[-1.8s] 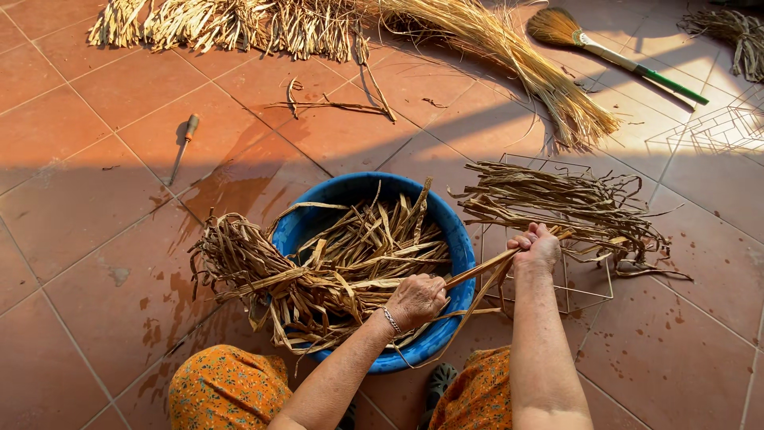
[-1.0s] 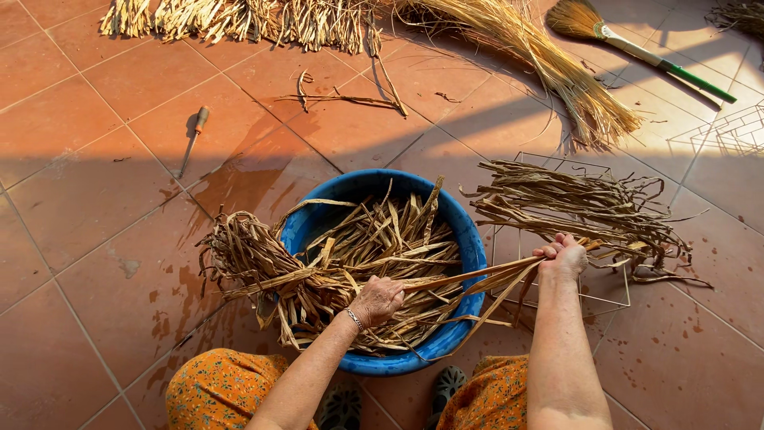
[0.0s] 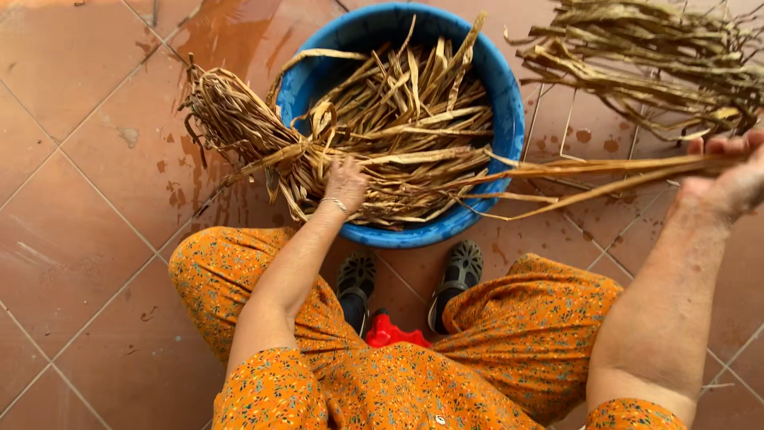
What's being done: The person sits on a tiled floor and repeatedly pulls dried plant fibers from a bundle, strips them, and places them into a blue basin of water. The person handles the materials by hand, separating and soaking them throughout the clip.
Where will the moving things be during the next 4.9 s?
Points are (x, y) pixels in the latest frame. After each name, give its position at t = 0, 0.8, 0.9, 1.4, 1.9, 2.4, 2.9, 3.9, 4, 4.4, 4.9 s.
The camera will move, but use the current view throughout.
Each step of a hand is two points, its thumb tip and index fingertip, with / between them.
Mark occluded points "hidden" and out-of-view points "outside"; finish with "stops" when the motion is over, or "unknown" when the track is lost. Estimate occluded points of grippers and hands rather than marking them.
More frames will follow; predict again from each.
large tied bundle of dried fibers: (304, 155) (295, 151) (299, 155) (281, 151) (340, 123) (362, 122) (355, 111) (369, 131) (371, 131) (383, 96) (345, 84)
small bunch of long brown fiber strips: (621, 174) (577, 136) (571, 137) (589, 133) (580, 127) (573, 136) (561, 132) (552, 137) (555, 138) (533, 129) (537, 127)
left hand: (360, 186)/(358, 187) (382, 207)/(382, 190) (384, 213)/(384, 200) (272, 108)/(213, 115) (349, 117)/(347, 73) (371, 146)/(362, 124) (340, 96)/(339, 97) (350, 116)/(344, 116) (345, 112)/(340, 114) (377, 91)/(381, 109) (338, 97)/(305, 96)
right hand: outside/(758, 144) (604, 90)/(592, 92) (590, 91)/(579, 93) (617, 87)/(603, 92) (601, 81)/(587, 86) (597, 98)/(584, 100) (578, 98)/(568, 99) (568, 107)/(561, 106) (570, 109)/(563, 108) (548, 102)/(538, 102) (548, 92)/(540, 89)

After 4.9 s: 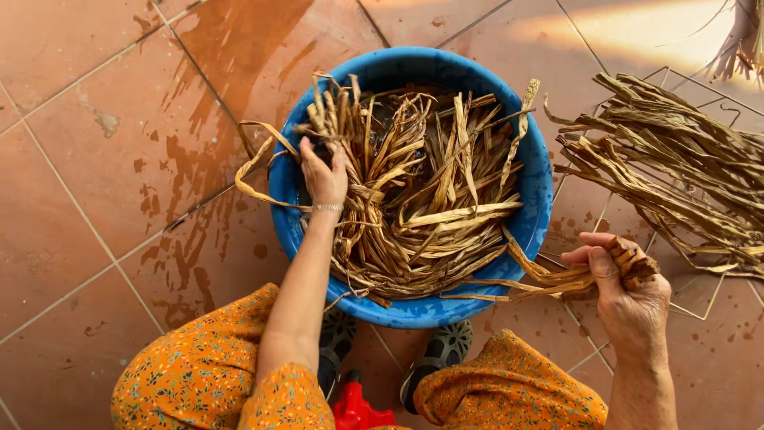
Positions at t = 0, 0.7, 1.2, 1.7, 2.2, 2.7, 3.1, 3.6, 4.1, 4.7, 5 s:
large tied bundle of dried fibers: (372, 197) (387, 189) (335, 169) (324, 186) (331, 214) (329, 230) stops
small bunch of long brown fiber strips: (573, 278) (574, 283) (583, 290) (638, 283) (621, 285) (613, 294) (502, 268) (522, 265) (499, 265) (483, 250) (503, 245)
left hand: (350, 142)/(312, 131) (370, 153)/(362, 150) (281, 122)/(290, 109) (249, 151)/(263, 145) (327, 162)/(317, 175) (395, 189)/(390, 190) (472, 207)/(475, 204) (456, 220)/(454, 212) (444, 177)/(453, 166) (482, 211)/(477, 208) (504, 220)/(489, 217)
right hand: (596, 246)/(586, 236) (595, 258)/(586, 248) (620, 246)/(607, 239) (753, 264)/(718, 251) (709, 245)/(682, 242) (665, 248)/(643, 246) (521, 218)/(496, 220) (536, 223)/(532, 211) (494, 227)/(479, 217) (503, 218)/(480, 208) (530, 206)/(511, 206)

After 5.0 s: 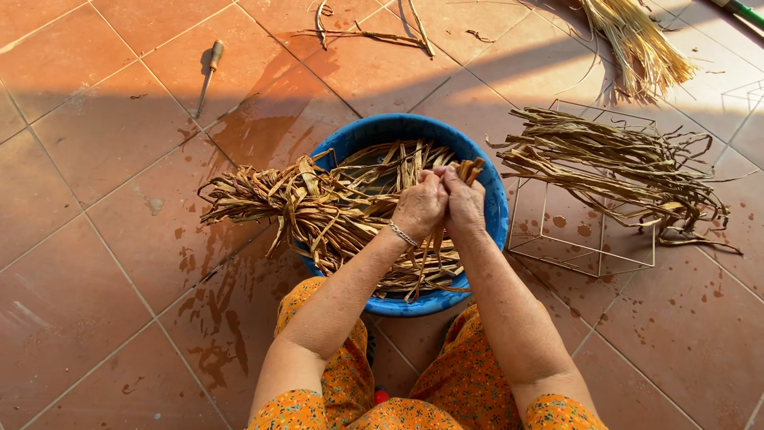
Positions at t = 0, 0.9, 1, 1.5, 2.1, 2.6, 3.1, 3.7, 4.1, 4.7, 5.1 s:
small bunch of long brown fiber strips: (448, 203) (513, 214) (518, 218) (563, 259) (575, 265) (550, 213) (497, 222) (468, 207) (468, 207) (480, 206) (522, 210)
left hand: (444, 187)/(437, 191) (483, 232)/(478, 238) (486, 241)/(480, 247) (447, 280)/(440, 283) (373, 274)/(375, 270) (408, 229)/(414, 224) (418, 192)/(420, 192) (455, 195)/(461, 188) (461, 186)/(466, 179) (480, 192)/(470, 195) (483, 222)/(477, 227)
right hand: (451, 165)/(440, 170) (561, 167)/(552, 167) (574, 174)/(566, 173) (661, 234)/(662, 229) (736, 254)/(720, 244) (586, 166)/(575, 173) (496, 175)/(483, 183) (468, 168)/(454, 166) (472, 165)/(456, 165) (503, 160)/(491, 165) (574, 166)/(558, 170)

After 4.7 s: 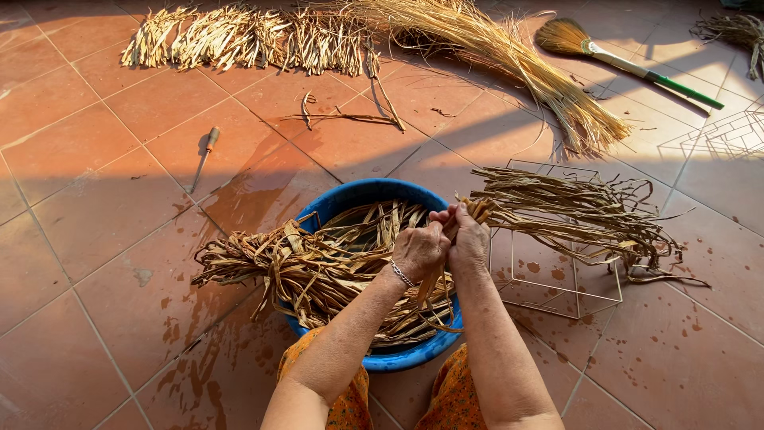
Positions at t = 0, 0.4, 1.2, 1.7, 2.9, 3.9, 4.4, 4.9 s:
small bunch of long brown fiber strips: (448, 245) (484, 246) (527, 280) (525, 286) (564, 322) (566, 295) (502, 254) (493, 247)
left hand: (446, 232)/(438, 236) (451, 259)/(447, 263) (484, 298)/(480, 302) (483, 312)/(477, 318) (407, 333)/(403, 334) (383, 320)/(389, 299) (370, 320)/(375, 312) (407, 275)/(412, 260)
right hand: (461, 203)/(452, 209) (523, 205)/(510, 209) (587, 240)/(579, 238) (589, 249)/(582, 246) (685, 306)/(680, 300) (668, 269)/(648, 263) (505, 216)/(505, 218) (495, 206)/(487, 212)

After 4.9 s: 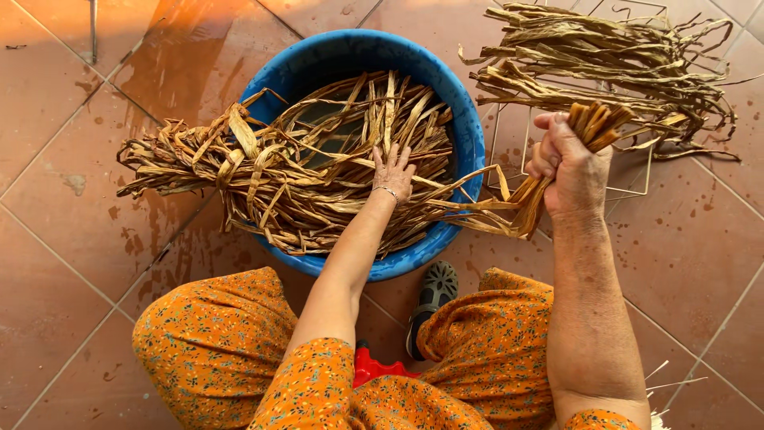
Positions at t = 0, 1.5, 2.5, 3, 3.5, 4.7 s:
small bunch of long brown fiber strips: (543, 179) (547, 155) (582, 212) (588, 234) (591, 221) (491, 166)
left hand: (407, 183)/(413, 164) (520, 165)/(510, 165) (444, 243)/(438, 244) (368, 233)/(365, 234) (347, 217)/(344, 218) (387, 180)/(404, 175)
right hand: (558, 117)/(542, 126) (599, 113)/(575, 120) (708, 172)/(698, 177) outside/(759, 229) outside/(757, 224) (489, 113)/(476, 114)

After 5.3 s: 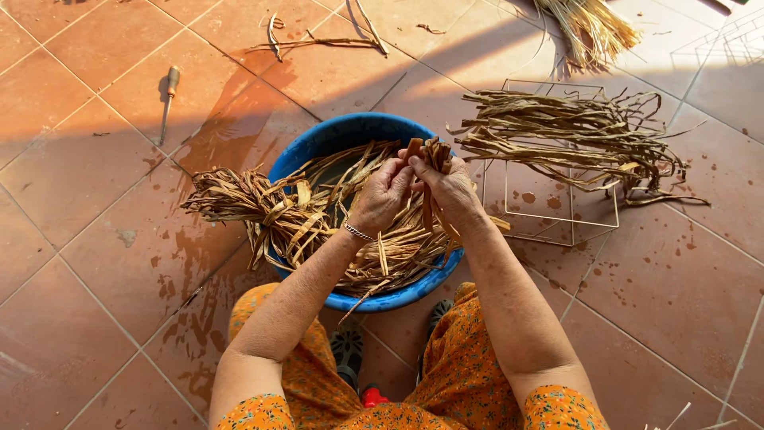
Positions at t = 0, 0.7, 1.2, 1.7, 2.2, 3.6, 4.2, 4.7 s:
large tied bundle of dried fibers: (301, 217) (301, 217) (301, 217) (301, 217) (301, 217) (301, 217) (302, 198) (280, 204)
small bunch of long brown fiber strips: (434, 185) (431, 180) (453, 178) (482, 190) (524, 209) (581, 249) (540, 196) (494, 138)
left hand: (410, 170)/(419, 167) (421, 178)/(410, 179) (431, 199)/(427, 204) (427, 220)/(424, 225) (427, 233)/(423, 242) (337, 243)/(340, 243) (296, 199)/(303, 194) (275, 208)/(271, 196)
right hand: (417, 158)/(409, 155) (427, 137)/(419, 149) (488, 124)/(476, 131) (539, 134)/(528, 139) (611, 160)/(606, 164) (730, 231)/(716, 229) unknown

